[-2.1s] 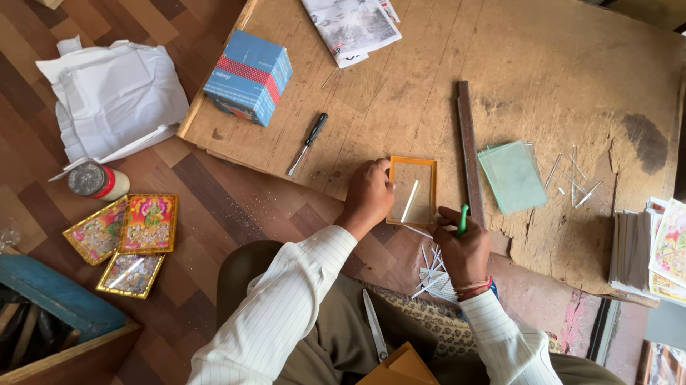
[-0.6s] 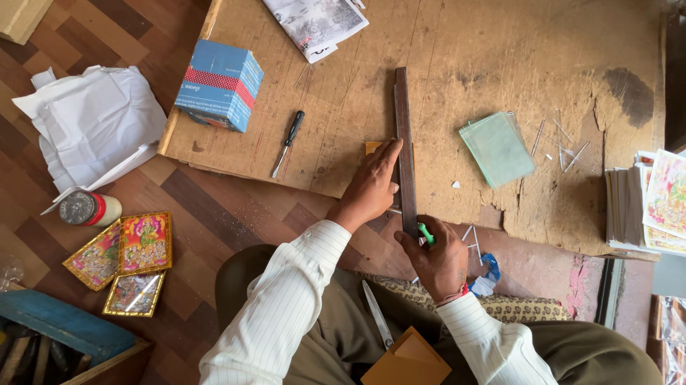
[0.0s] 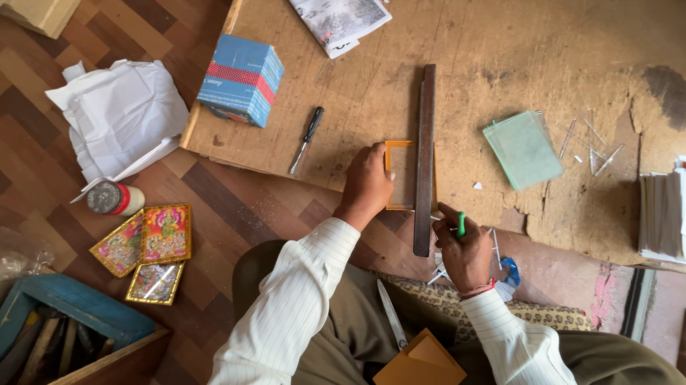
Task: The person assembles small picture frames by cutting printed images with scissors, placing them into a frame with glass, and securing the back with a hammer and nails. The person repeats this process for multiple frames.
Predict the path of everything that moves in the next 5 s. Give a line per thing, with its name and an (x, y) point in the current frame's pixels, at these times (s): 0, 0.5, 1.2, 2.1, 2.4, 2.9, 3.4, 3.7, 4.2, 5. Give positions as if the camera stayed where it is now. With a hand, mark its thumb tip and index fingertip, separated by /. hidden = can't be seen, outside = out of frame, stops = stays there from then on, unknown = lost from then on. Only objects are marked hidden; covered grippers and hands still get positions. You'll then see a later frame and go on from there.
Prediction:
green glass cutter: (461, 226) (454, 227) (438, 241) (531, 237) (525, 232) (466, 240) (457, 166) (466, 151) (459, 152) (467, 229)
left hand: (392, 172)/(385, 146) (417, 178)/(419, 142) (428, 211)/(429, 145) stops
right hand: (440, 222)/(442, 206) (437, 224)/(444, 205) (420, 238)/(441, 216) (538, 212)/(506, 214) (524, 221)/(500, 214) (454, 234)/(457, 212) (446, 164)/(446, 150) (452, 149)/(453, 139) (448, 149)/(445, 143) (461, 223)/(455, 220)

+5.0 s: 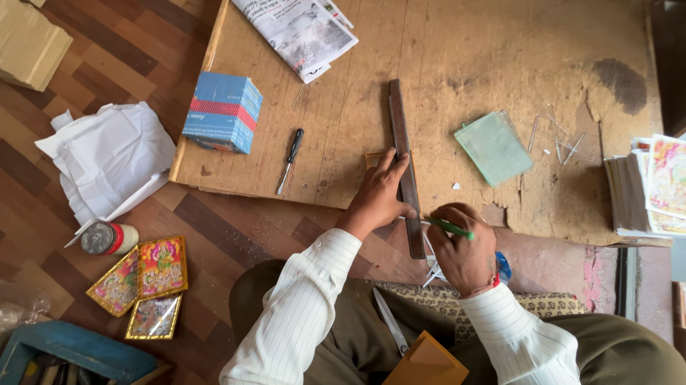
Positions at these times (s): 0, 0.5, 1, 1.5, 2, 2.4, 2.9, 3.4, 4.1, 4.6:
orange picture frame with glass: (391, 185) (392, 182) (394, 183) (403, 167) (401, 161) (422, 175) (417, 204) (391, 176) (405, 191) (409, 199)
long dark brown ruler: (406, 169) (438, 146) (442, 139) (442, 139) (442, 139) (442, 139) (442, 139) (440, 132) (545, 131) (546, 143)
green glass cutter: (448, 227) (452, 211) (456, 199) (462, 201) (560, 177) (479, 190) (470, 194) (465, 186) (530, 185) (427, 267)
left hand: (413, 217)/(403, 154) (379, 187)/(364, 176) (372, 178)/(366, 180) (385, 168)/(381, 157) (382, 165)/(376, 150) (403, 175)/(400, 164) (402, 172)/(401, 163) (365, 158)/(365, 159) (376, 187)/(369, 193) (389, 212)/(379, 207)
right hand: (442, 222)/(436, 220) (442, 210)/(452, 197) (426, 210)/(423, 209) (443, 197)/(433, 200) (527, 171)/(523, 167) (443, 196)/(440, 193) (438, 212)/(434, 203) (449, 196)/(458, 192) (540, 196)/(538, 187) (447, 271)/(438, 261)

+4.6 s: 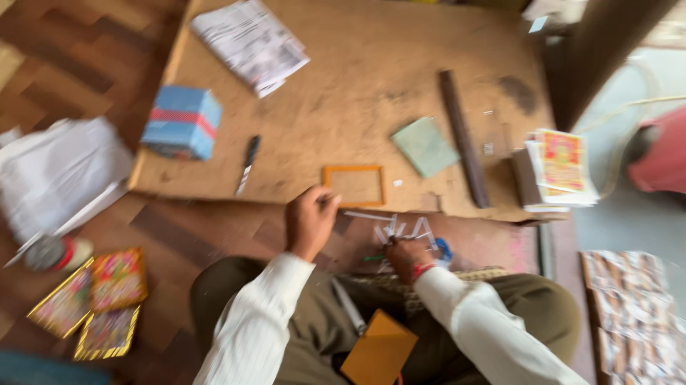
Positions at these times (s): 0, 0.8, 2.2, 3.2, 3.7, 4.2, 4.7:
red and yellow deity print: (562, 161) (562, 158) (325, 199) (326, 201) (334, 212) (386, 231) (390, 236)
orange backing board with stand: (378, 349) (378, 349) (374, 347) (442, 171) stops
orange-handled scissors: (355, 317) (355, 317) (355, 317) (365, 334) (384, 331) (417, 312) (421, 310)
left hand: (337, 198)/(329, 195) (330, 196)/(327, 190) (314, 209)/(317, 205) (326, 209)/(326, 199) (336, 221)/(336, 209) (399, 243)/(396, 230) (401, 250)/(398, 235)
right hand: (398, 258)/(390, 251) (531, 189)/(550, 183) (381, 335)/(383, 308) (366, 381)/(377, 344) (382, 358)/(368, 349) (419, 363)/(399, 313) (417, 357)/(405, 313)

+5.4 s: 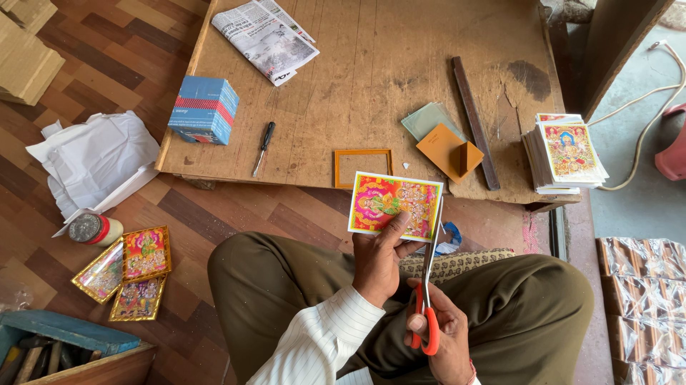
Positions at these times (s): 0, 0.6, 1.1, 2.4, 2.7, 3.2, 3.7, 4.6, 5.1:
red and yellow deity print: (394, 206) (397, 206) (409, 216) (410, 201) (407, 201) (407, 203) (410, 203) (426, 214) (429, 216)
orange-handled scissors: (424, 280) (426, 279) (436, 279) (428, 290) (423, 287) (423, 286) (425, 286) (436, 285) (440, 284)
left hand: (402, 215)/(402, 205) (405, 214)/(405, 204) (419, 225)/(417, 208) (399, 206)/(400, 205) (400, 207)/(398, 202) (401, 208)/(400, 209) (403, 209)/(404, 207) (417, 217)/(421, 214) (419, 220)/(424, 218)
right hand: (409, 317)/(410, 283) (406, 315)/(413, 283) (418, 310)/(419, 280) (423, 330)/(410, 291) (411, 327)/(407, 290) (410, 323)/(408, 291) (408, 322)/(411, 291) (417, 319)/(418, 287) (417, 314)/(421, 285)

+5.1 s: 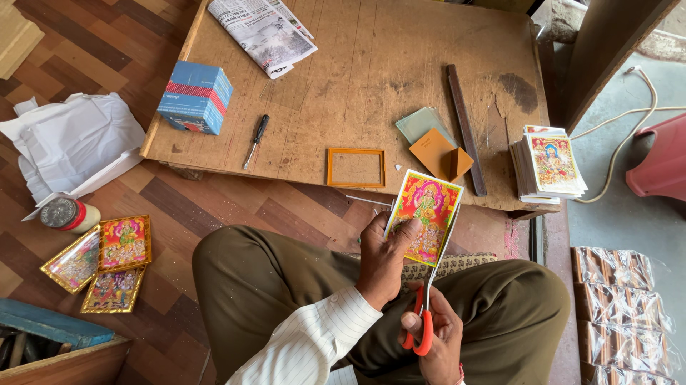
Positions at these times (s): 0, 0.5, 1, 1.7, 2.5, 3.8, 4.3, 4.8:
red and yellow deity print: (423, 217) (424, 217) (432, 233) (422, 251) (389, 201) (397, 206) (405, 215) (407, 220)
orange-handled scissors: (429, 284) (428, 284) (438, 282) (483, 255) (412, 279) (417, 279) (423, 280) (426, 280)
left hand: (414, 221)/(418, 219) (414, 221)/(418, 219) (422, 235)/(425, 234) (396, 243)/(392, 217) (392, 206)/(399, 199) (399, 211)/(405, 204) (408, 220)/(412, 212) (410, 227)/(414, 216)
right hand: (406, 313)/(410, 285) (403, 314)/(410, 286) (415, 309)/(420, 282) (447, 273)/(462, 250) (401, 317)/(394, 285) (391, 309)/(400, 285) (398, 311)/(403, 284) (401, 307)/(409, 283)

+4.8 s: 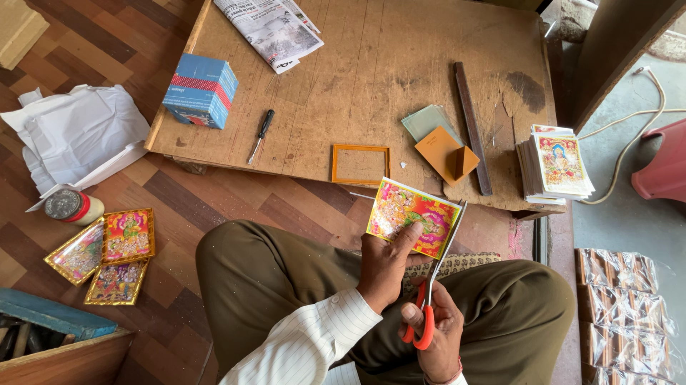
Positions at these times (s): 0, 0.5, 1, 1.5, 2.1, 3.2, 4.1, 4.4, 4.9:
red and yellow deity print: (414, 218) (409, 219) (393, 209) (403, 196) (406, 202) (410, 202) (419, 219) (421, 224) (421, 226)
orange-handled scissors: (431, 278) (431, 279) (417, 283) (412, 286) (414, 281) (418, 281) (427, 279) stops
left hand: (416, 225)/(420, 214) (413, 226)/(418, 214) (406, 217)/(407, 204) (402, 211)/(404, 197) (406, 215)/(404, 203) (411, 216)/(410, 204) (418, 235)/(419, 224) (419, 239)/(420, 228) (419, 242)/(419, 229)
right hand: (405, 305)/(413, 281) (401, 304)/(413, 283) (394, 317)/(398, 289) (395, 322)/(394, 291) (393, 312)/(397, 285) (389, 310)/(399, 288) (401, 308)/(407, 283) (401, 306)/(409, 282) (399, 303)/(409, 284)

